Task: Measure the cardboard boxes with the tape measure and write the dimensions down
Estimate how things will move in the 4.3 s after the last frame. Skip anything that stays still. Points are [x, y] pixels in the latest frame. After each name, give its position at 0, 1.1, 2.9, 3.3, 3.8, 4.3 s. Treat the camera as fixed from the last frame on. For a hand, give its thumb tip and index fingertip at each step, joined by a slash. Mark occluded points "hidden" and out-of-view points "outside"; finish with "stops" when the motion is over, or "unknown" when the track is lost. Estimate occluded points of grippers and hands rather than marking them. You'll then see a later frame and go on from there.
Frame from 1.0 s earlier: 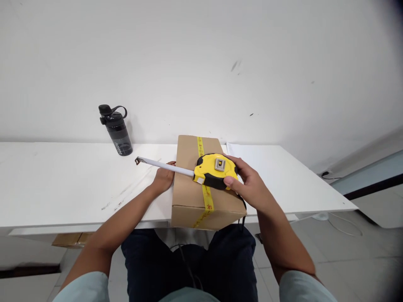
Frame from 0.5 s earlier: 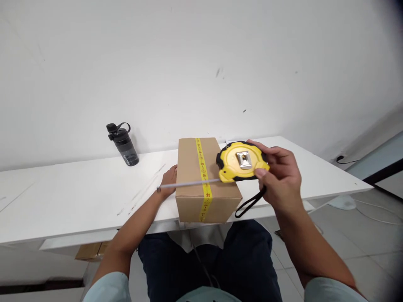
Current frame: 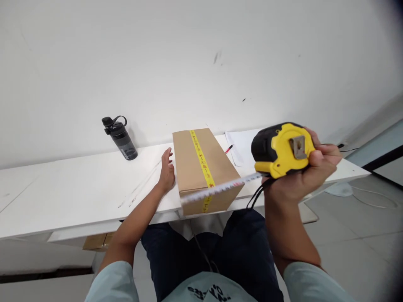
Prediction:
yellow and black tape measure: [283, 150] [253, 150] [257, 109] [236, 117] [243, 120] [231, 128]
cardboard box with yellow tape: [203, 170] [202, 168] [212, 169] [212, 169] [226, 173] [218, 165]
right hand: [309, 153]/[318, 152] [293, 145]/[267, 137] [278, 104]/[280, 85] [241, 107]/[246, 105] [242, 110]/[256, 102] [228, 113]/[235, 110]

